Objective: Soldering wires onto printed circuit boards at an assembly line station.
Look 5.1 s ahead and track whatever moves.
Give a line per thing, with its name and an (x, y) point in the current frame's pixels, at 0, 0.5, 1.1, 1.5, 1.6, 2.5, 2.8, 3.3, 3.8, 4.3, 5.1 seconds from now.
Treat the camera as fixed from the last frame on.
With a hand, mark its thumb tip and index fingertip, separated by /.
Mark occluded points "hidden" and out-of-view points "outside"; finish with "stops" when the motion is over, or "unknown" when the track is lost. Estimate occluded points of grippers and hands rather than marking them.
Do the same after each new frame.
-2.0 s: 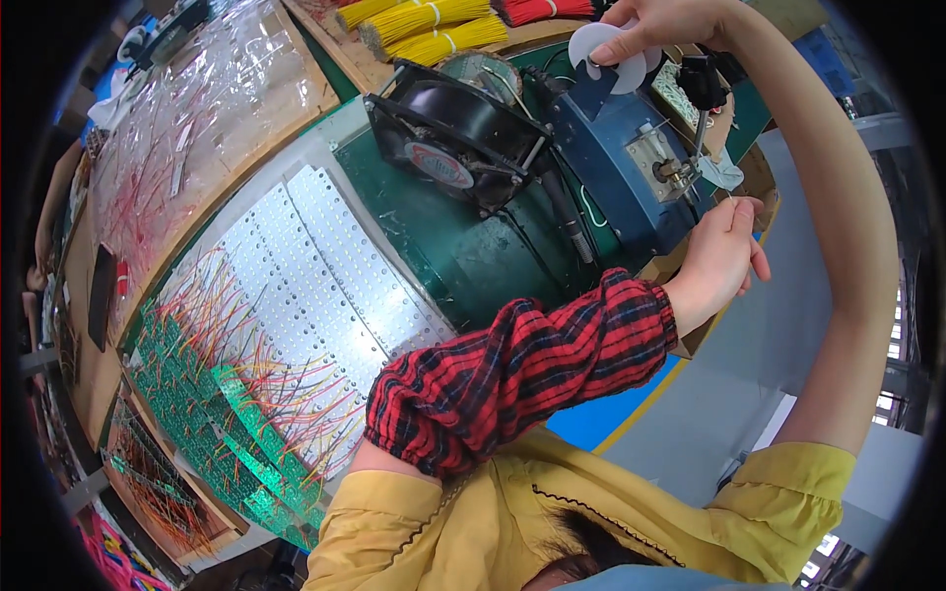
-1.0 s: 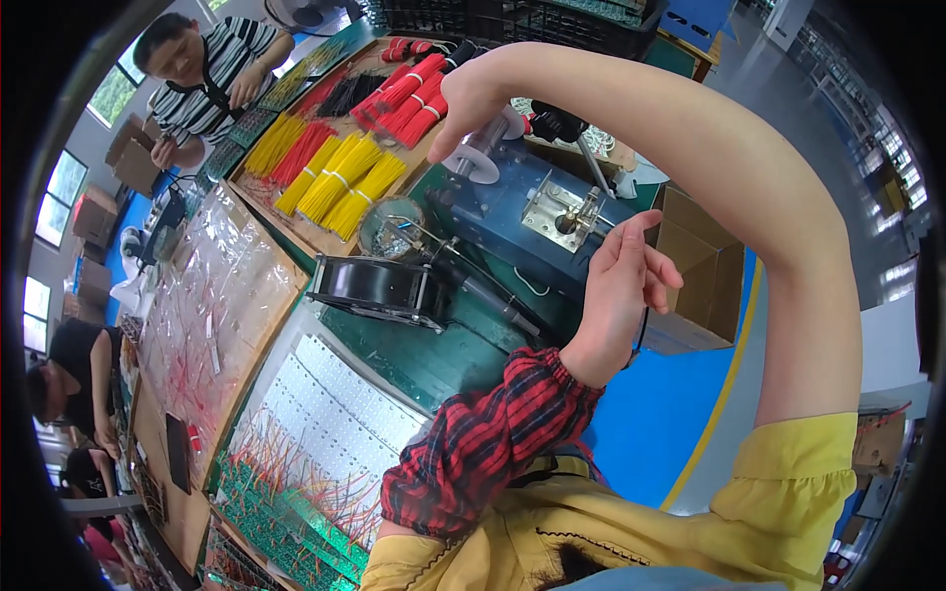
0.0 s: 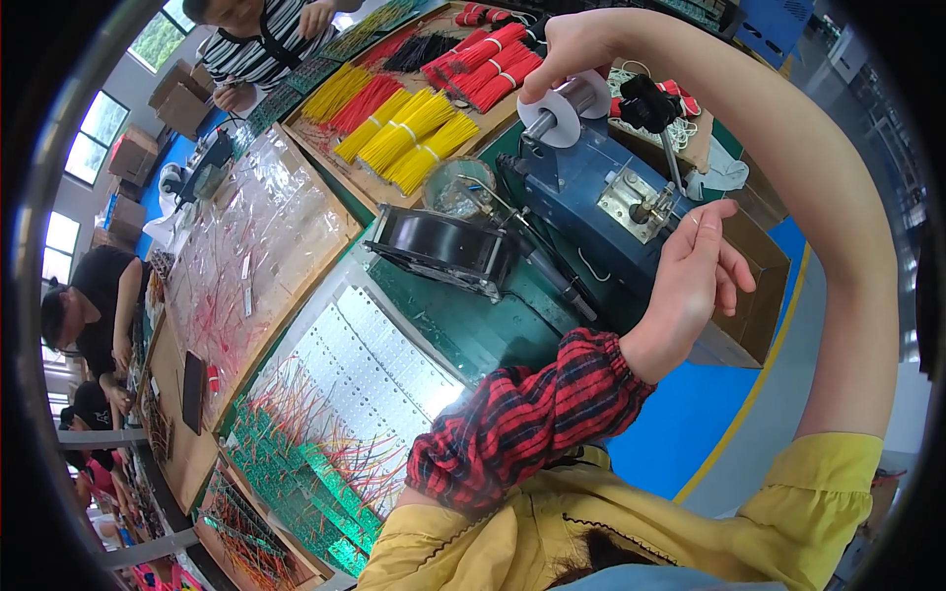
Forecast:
white spool of solder wire: (565, 106) (561, 106) (559, 111) (555, 98) (549, 107) (551, 108) (556, 109) (564, 105) (560, 97) (544, 94) (551, 96)
left hand: (704, 207)/(728, 210) (704, 271)/(668, 236) (553, 54)/(569, 89) (565, 74)/(573, 85) (558, 80)/(566, 90) (567, 88)/(573, 83) (568, 89)/(573, 87) (579, 91)/(582, 90) (576, 83)/(581, 81) (569, 85)/(578, 92) (574, 86)/(569, 92)
right hand: (530, 102)/(563, 80) (536, 107)/(541, 77) (531, 93)/(544, 71) (591, 206)/(604, 189) (598, 206)/(602, 201) (603, 191)/(599, 171) (572, 153)/(562, 137) (559, 137)/(538, 122) (557, 129)/(534, 122) (548, 123)/(535, 119) (547, 138)/(540, 131)

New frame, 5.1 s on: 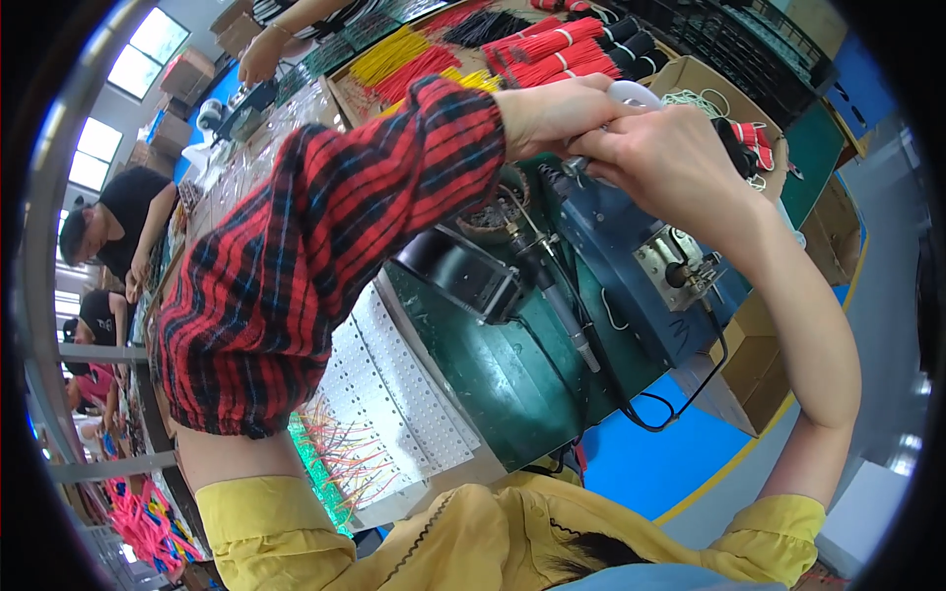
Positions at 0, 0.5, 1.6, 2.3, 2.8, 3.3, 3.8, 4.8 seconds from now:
white spool of solder wire: (616, 115) (622, 127) (591, 162) (598, 161) (585, 112) (594, 141) (598, 151) (598, 142)
left hand: (646, 110)/(639, 113) (649, 120)/(650, 116) (634, 112)/(620, 138) (645, 110)/(628, 144) (652, 79)/(634, 104) (638, 107)/(626, 131) (638, 114)/(628, 143) (643, 109)/(643, 128)
right hand: (600, 165)/(595, 155) (620, 176)/(604, 166) (599, 249)/(578, 205) (622, 170)/(612, 198) (608, 107)/(593, 153) (604, 152)/(606, 200) (601, 170)/(607, 209) (619, 173)/(581, 135)

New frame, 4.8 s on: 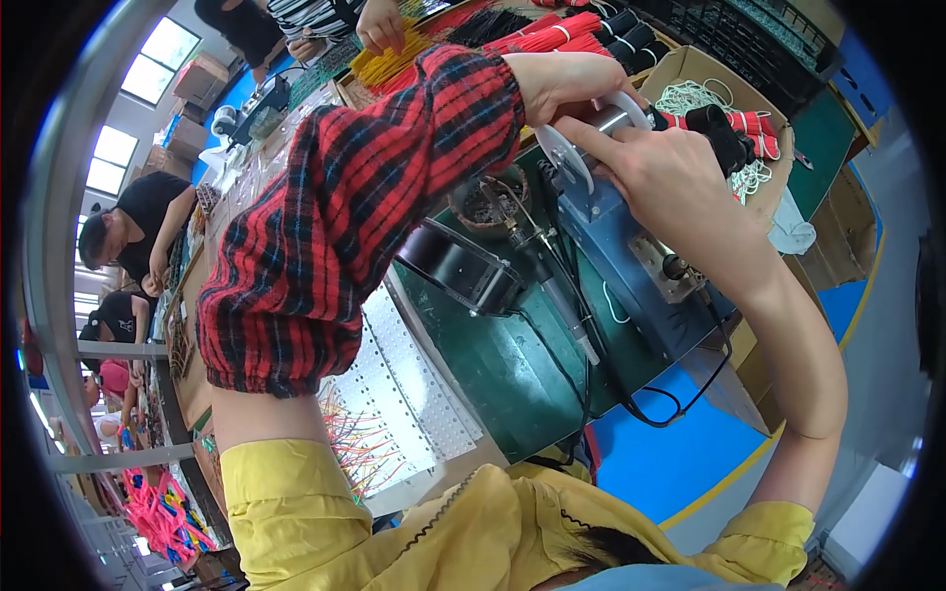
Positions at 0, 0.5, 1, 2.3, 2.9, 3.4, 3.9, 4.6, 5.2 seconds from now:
white spool of solder wire: (594, 136) (594, 140) (599, 146) (580, 154) (585, 149) (582, 157) (596, 152) (577, 157) (601, 124)
left hand: (638, 102)/(640, 121) (640, 104)/(638, 122) (651, 101)/(637, 129) (577, 96)/(579, 134) (584, 183)/(575, 137) (536, 171)/(550, 148) (526, 114)/(533, 107) (489, 129)/(486, 131) (555, 147)/(545, 134)
right hand: (614, 166)/(573, 130) (612, 157)/(583, 134) (612, 192)/(588, 133) (613, 153)/(574, 122) (618, 146)/(575, 133) (609, 139)/(564, 132) (636, 147)/(581, 136) (569, 103)/(564, 87) (625, 148)/(595, 115)

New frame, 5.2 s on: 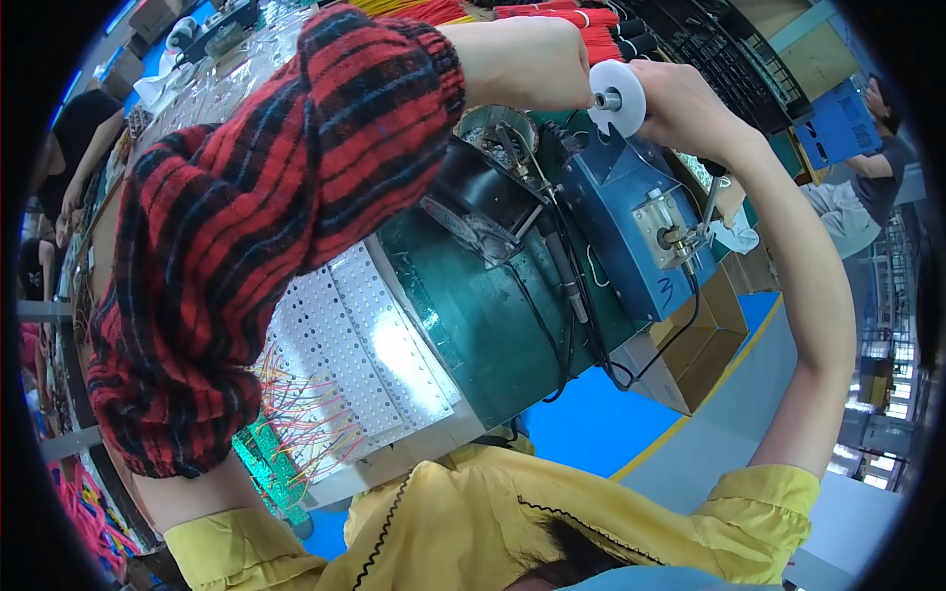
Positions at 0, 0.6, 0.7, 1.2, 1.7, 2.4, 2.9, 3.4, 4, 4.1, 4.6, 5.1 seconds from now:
white spool of solder wire: (630, 100) (626, 110) (631, 113) (626, 110) (635, 115) (622, 125) (640, 116) (638, 123) (642, 120) (635, 118) (627, 124) (623, 129)
left hand: (591, 106)/(573, 93) (584, 110)/(567, 101) (582, 117)/(563, 113) (578, 118)/(560, 116) (583, 117)/(571, 109) (580, 132)/(566, 125) (641, 87)/(606, 91) (649, 113)/(628, 127) (658, 96)/(627, 126) (651, 72)/(615, 119) (648, 90)/(635, 119) (644, 102)/(631, 145)
right hand: (627, 128)/(610, 92) (632, 120)/(605, 91) (634, 125)/(607, 94) (628, 118)/(600, 95) (628, 121)/(606, 97) (616, 117)/(601, 103) (694, 112)/(677, 85) (661, 79)/(652, 82) (641, 90)/(636, 97) (653, 78)/(646, 79) (728, 220)/(732, 211) (685, 248)/(692, 232)

